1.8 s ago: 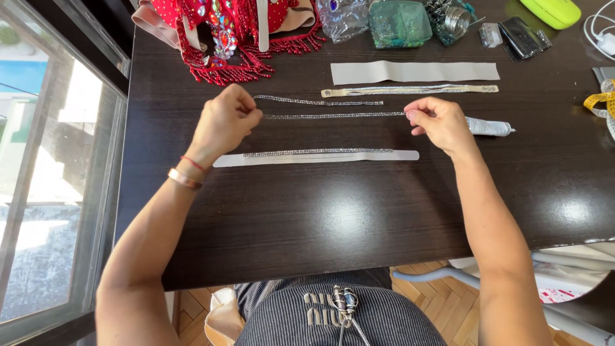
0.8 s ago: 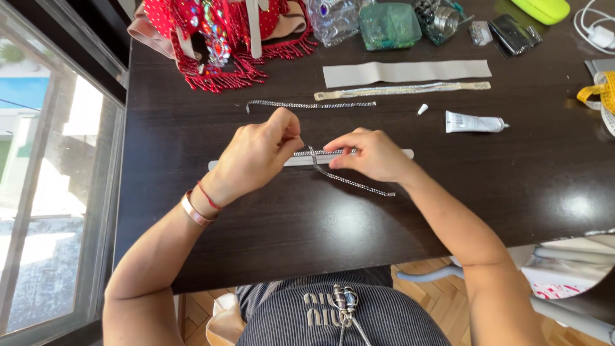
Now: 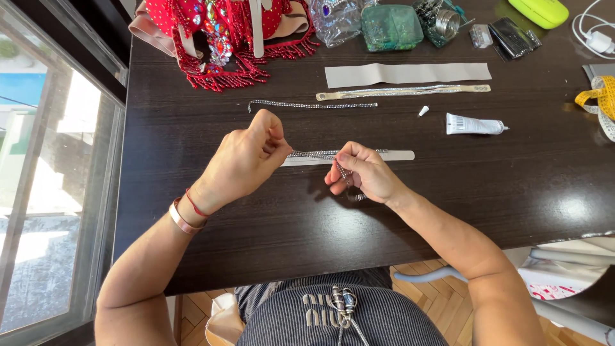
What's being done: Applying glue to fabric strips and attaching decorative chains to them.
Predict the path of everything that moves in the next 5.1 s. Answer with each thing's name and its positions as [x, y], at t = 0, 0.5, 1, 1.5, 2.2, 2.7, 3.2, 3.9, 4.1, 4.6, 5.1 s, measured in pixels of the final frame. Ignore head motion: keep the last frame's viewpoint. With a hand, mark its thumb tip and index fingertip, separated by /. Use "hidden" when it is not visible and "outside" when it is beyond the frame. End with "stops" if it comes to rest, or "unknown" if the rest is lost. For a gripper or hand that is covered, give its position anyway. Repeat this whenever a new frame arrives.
silver rhinestone chain: [340, 169] [342, 174] [332, 176] [340, 172] [313, 160] [330, 174] [314, 152] [316, 155] stops
left hand: [280, 147]/[278, 137] [277, 151]/[275, 137] [280, 151]/[278, 138] [273, 149]/[267, 136] [240, 158]/[235, 148] [295, 175]/[293, 168] [247, 148]/[237, 139] [238, 157]/[231, 147] [236, 159]/[233, 149] stops
right hand: [339, 155]/[337, 164] [352, 154]/[351, 160] [337, 177]/[336, 170] [354, 162]/[349, 167] [402, 151]/[399, 146] [304, 185]/[298, 171] [359, 165]/[352, 158] [393, 154]/[391, 148] [394, 151]/[390, 145] [392, 154]/[391, 149] [391, 153]/[397, 145]

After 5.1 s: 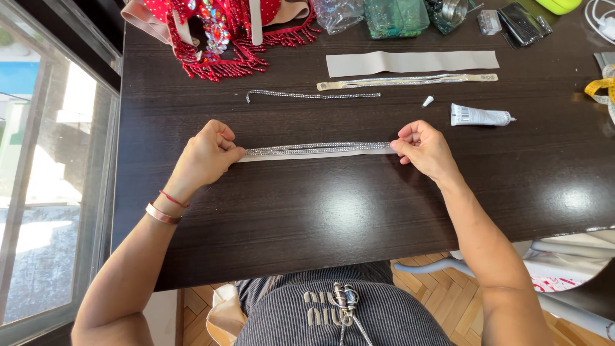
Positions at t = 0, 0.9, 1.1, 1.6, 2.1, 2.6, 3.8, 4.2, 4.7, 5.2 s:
silver rhinestone chain: [318, 151] [318, 151] [318, 150] [317, 151] [315, 151] [314, 151] [344, 150] [332, 152] [345, 151] [317, 150]
left hand: [239, 155]/[232, 141] [240, 154]/[232, 138] [240, 154]/[232, 138] [237, 153]/[229, 136] [237, 155]/[226, 139] [236, 157]/[227, 136] [295, 198]/[262, 173] [290, 203]/[255, 179] [286, 199]/[252, 158] [284, 184]/[270, 156]
right hand: [394, 145]/[401, 136] [392, 147]/[400, 136] [392, 148]/[399, 137] [393, 148]/[400, 138] [393, 149]/[400, 138] [388, 147]/[399, 135] [291, 153]/[277, 149] [280, 159]/[264, 154] [293, 148]/[273, 150] [311, 163]/[302, 152]

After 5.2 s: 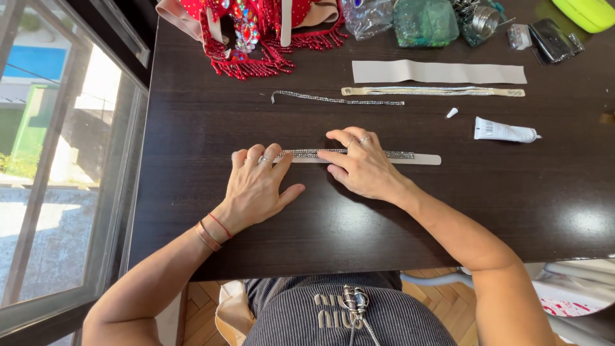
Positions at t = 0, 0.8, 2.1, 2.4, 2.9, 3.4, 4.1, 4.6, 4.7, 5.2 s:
silver rhinestone chain: [338, 154] [349, 156] [338, 156] [324, 156] [337, 157] [360, 157] [354, 156] stops
narrow beige fabric strip with rhinestone edging: [328, 161] [328, 161] [328, 161] [328, 161] [328, 161] [342, 162] [344, 157] stops
left hand: [303, 186]/[290, 157] [349, 196]/[336, 155] [405, 193]/[391, 156] [392, 173]/[387, 145] [253, 172]/[253, 152] [260, 159]/[264, 144] [286, 111]/[282, 102] [299, 120]/[292, 120] stops
right hand: [330, 167]/[321, 155] [418, 162]/[403, 154] [427, 165]/[416, 160] [421, 161]/[415, 151] [352, 152]/[334, 127] [306, 158]/[289, 136] [311, 142]/[296, 115] [316, 140]/[303, 110] [315, 141]/[302, 112] [315, 140]/[305, 105]

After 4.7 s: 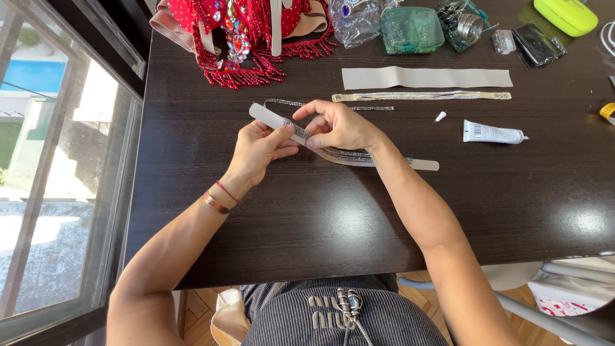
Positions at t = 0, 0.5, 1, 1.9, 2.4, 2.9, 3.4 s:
silver rhinestone chain: [346, 158] [345, 156] [345, 156] [340, 151] [339, 154] [336, 153] [333, 152]
left hand: [293, 124]/[288, 125] [289, 126]/[286, 127] [289, 128]/[284, 131] [293, 127]/[289, 129] [300, 131]/[294, 133] [298, 130]/[293, 131] [303, 133]/[300, 134]
right hand: [308, 145]/[295, 117] [309, 144]/[298, 111] [308, 144]/[300, 110] [317, 145]/[307, 113] [319, 154]/[309, 114] [325, 150]/[314, 112] [323, 138]/[316, 107]

